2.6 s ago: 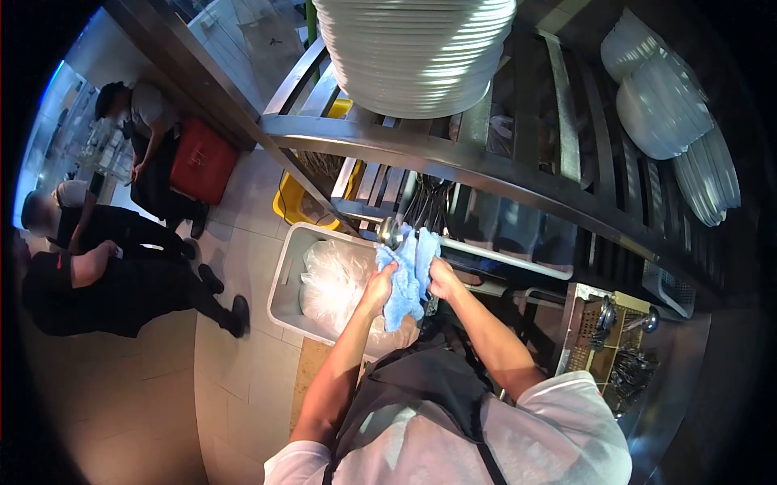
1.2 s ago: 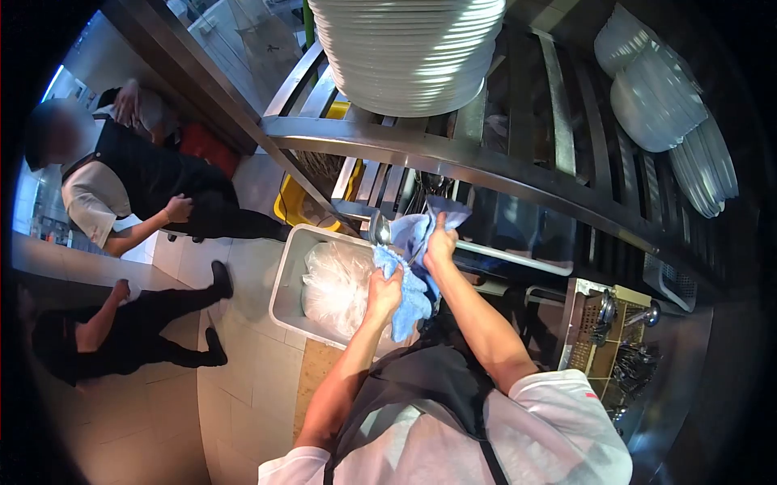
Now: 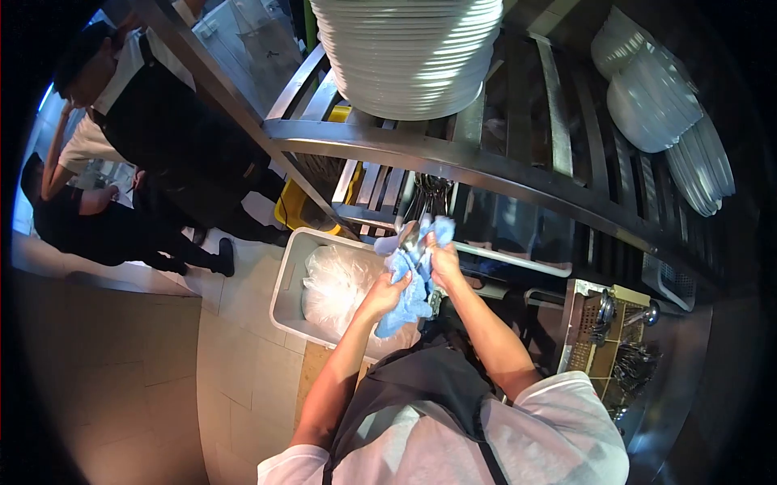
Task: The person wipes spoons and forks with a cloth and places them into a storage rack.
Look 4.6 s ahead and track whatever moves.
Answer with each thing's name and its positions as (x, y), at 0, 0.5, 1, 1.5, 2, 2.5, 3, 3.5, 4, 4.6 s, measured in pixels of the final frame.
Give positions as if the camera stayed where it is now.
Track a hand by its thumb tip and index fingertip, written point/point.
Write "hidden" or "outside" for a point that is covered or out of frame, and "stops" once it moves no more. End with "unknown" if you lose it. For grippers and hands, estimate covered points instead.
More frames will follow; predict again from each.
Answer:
light blue cloth: (409, 281) (413, 279) (411, 273) (408, 281) (408, 287) (406, 282) (394, 263) (398, 272) (412, 282) (388, 311)
metal spoon: (407, 244) (406, 241) (388, 236) (392, 242) (409, 250) (413, 261) (426, 222) (430, 237) (427, 211) (425, 206)
left hand: (411, 276)/(415, 282) (412, 279)/(413, 286) (399, 277)/(400, 289) (398, 268)/(402, 275) (404, 277)/(414, 281) (385, 283)/(385, 287) (384, 269)/(390, 276) (396, 277)/(395, 279) (383, 288)/(390, 294) (381, 309)/(379, 304)
right hand: (430, 232)/(423, 233) (435, 231)/(434, 223) (445, 210)/(442, 214) (419, 233)/(417, 242) (425, 247)/(407, 250) (427, 242)/(429, 239) (403, 232)/(399, 234) (406, 253)/(402, 253) (420, 212)/(415, 220) (418, 230)/(416, 230)

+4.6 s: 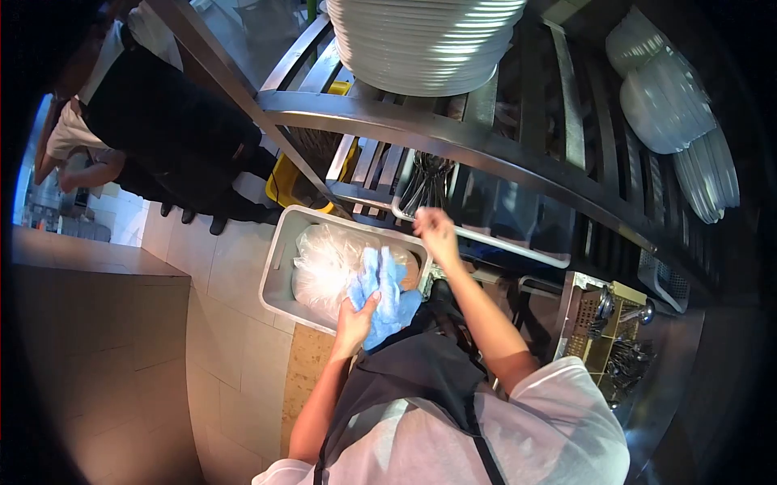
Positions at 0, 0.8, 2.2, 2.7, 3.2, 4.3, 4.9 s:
light blue cloth: (384, 297) (350, 320) (348, 316) (302, 378) (360, 344) hidden hidden
left hand: (377, 296)/(375, 289) (342, 324)/(335, 312) (333, 323)/(332, 311) unknown
right hand: (418, 213)/(415, 213) (414, 202)/(423, 206) (418, 224)/(433, 207) (402, 305)/(376, 301) (514, 372)/(505, 361) (618, 379)/(626, 393) (623, 365)/(630, 383)

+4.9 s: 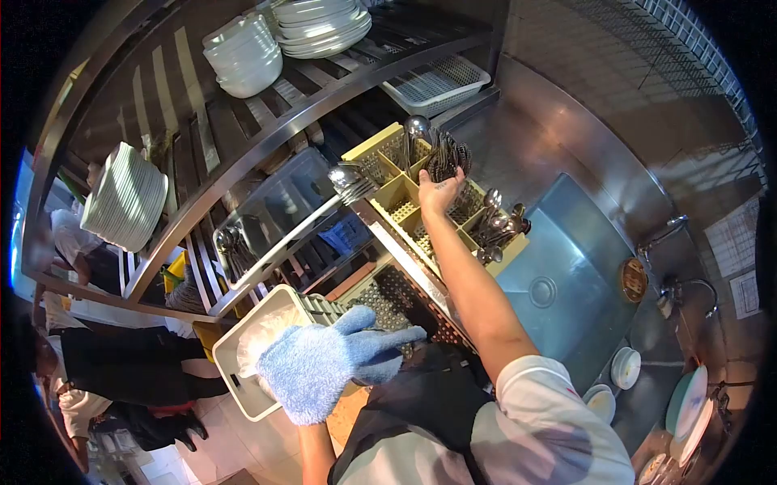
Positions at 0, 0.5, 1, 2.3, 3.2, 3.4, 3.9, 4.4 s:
light blue cloth: hidden hidden (327, 353) (299, 366) (293, 374) (293, 373) (284, 361) (311, 382)
bunch of metal forks: (443, 160) (444, 158) (432, 154) (421, 155) (432, 126) (437, 121) (368, 182) (291, 323)
right hand: (424, 172)/(460, 168) (428, 168)/(455, 165) (417, 172)/(444, 160) (417, 165)/(433, 154) (423, 132)/(434, 117) (424, 126)/(436, 113) (365, 160)/(362, 149) (294, 336)/(292, 333)

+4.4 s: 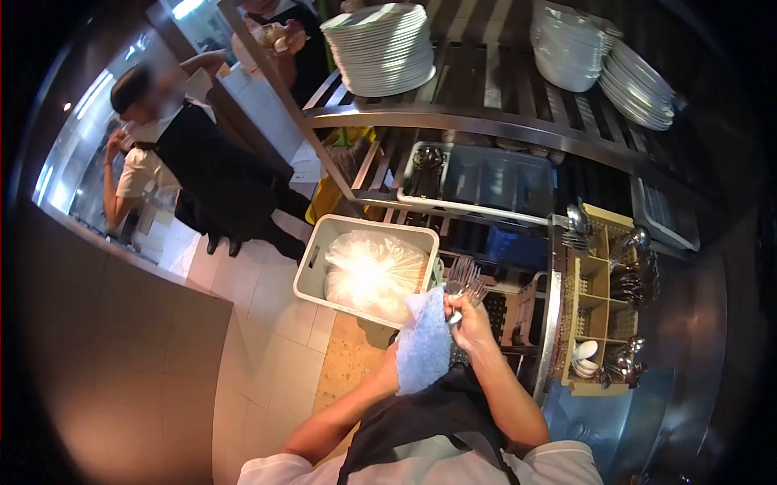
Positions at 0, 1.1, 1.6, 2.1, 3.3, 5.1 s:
light blue cloth: (422, 342) (342, 393) (351, 394) (361, 383) (303, 363) (322, 344)
bunch of metal forks: (461, 289) (347, 341) (362, 343) (354, 324) (243, 315) (261, 319)
left hand: (429, 342)/(439, 325) (356, 402)/(363, 386) (362, 399)/(367, 385) (366, 375)/(375, 370) (276, 338)/(292, 334) (286, 349)/(295, 348)
right hand: (450, 299)/(451, 294) (340, 351)/(337, 350) (346, 351)/(347, 355) (357, 329)/(353, 330) (398, 349)/(384, 359) (450, 207)/(450, 210)

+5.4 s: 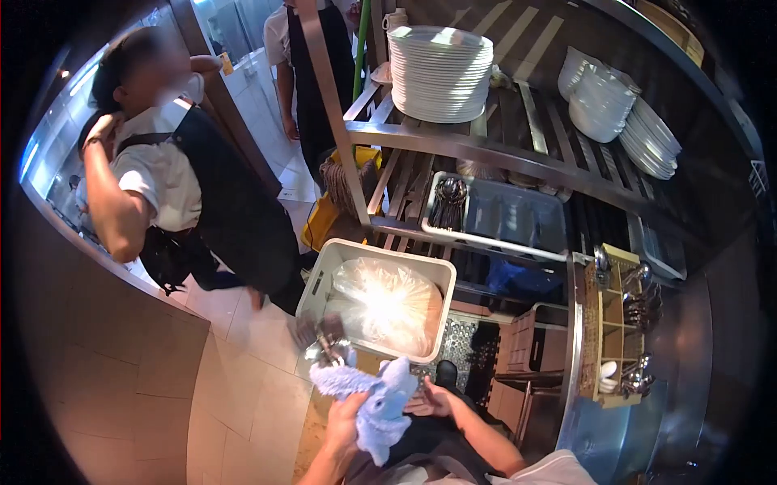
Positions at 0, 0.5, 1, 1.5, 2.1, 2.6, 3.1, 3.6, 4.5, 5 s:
light blue cloth: (375, 404) (363, 418) (386, 422) (387, 423) (412, 375) (476, 331) (427, 316) (426, 304) (440, 302) (462, 299)
bunch of metal forks: (325, 343) (269, 370) (252, 362) (275, 369) (377, 327) (380, 303) (408, 284) (407, 274) (423, 262) (449, 265)
left hand: (361, 393)/(370, 388) (318, 420)/(331, 412) (294, 408)/(304, 402) (308, 411)/(315, 404) (387, 375)/(394, 365) (399, 348)/(401, 339) (432, 326)/(430, 317) (430, 319)/(427, 310) (434, 305)/(438, 296) (456, 313)/(459, 307)
right hand: (425, 373)/(408, 391) (433, 387)/(422, 391) (479, 401)/(481, 382) (448, 385)/(460, 367) (409, 350)/(416, 340) (500, 291)/(501, 286) (434, 278)/(421, 283) (433, 272)/(424, 271) (455, 265)/(445, 264) (479, 251)/(474, 254)

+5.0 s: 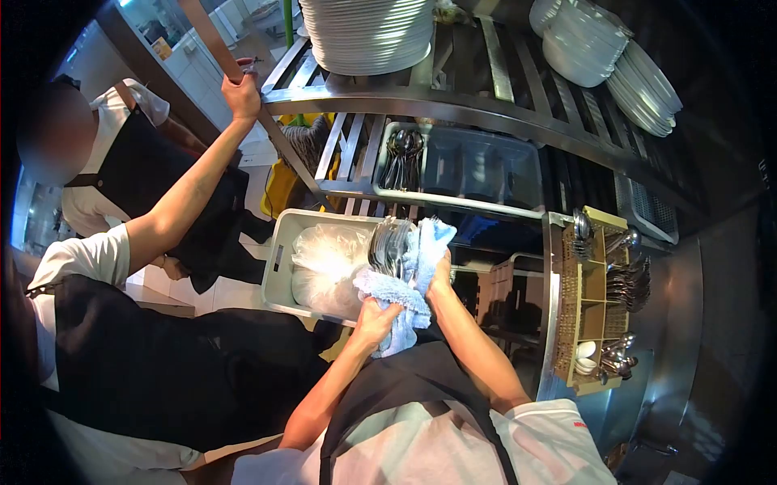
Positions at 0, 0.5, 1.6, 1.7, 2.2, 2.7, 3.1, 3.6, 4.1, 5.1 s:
light blue cloth: (408, 289) (421, 286) (430, 266) (418, 274) (439, 269) (433, 293) (443, 291) (431, 268) (423, 285) (434, 286)
bunch of metal forks: (390, 249) (400, 247) (404, 236) (399, 233) (403, 248) (411, 242) (421, 240) (391, 262) (405, 236) (417, 238)
single metal fork: hidden (448, 229) (437, 234) (442, 216) (442, 242) (463, 234) (468, 232) (466, 194) (463, 160) (463, 160)
left hand: (400, 305)/(404, 297) (412, 304)/(417, 296) (415, 294)/(419, 290) (413, 291)/(418, 287) (412, 304)/(418, 300) (419, 296)/(425, 289) (430, 291)/(433, 289) (404, 308)/(409, 308) (403, 285)/(412, 278) (419, 290)/(425, 285)
right hand: (426, 228)/(420, 233) (440, 227)/(432, 237) (447, 213)/(441, 215) (438, 223)/(430, 227) (477, 192)/(478, 198) (433, 268)/(428, 263) (441, 265)/(443, 263) (452, 197)/(444, 205) (429, 259)/(434, 262) (444, 252)/(443, 244)

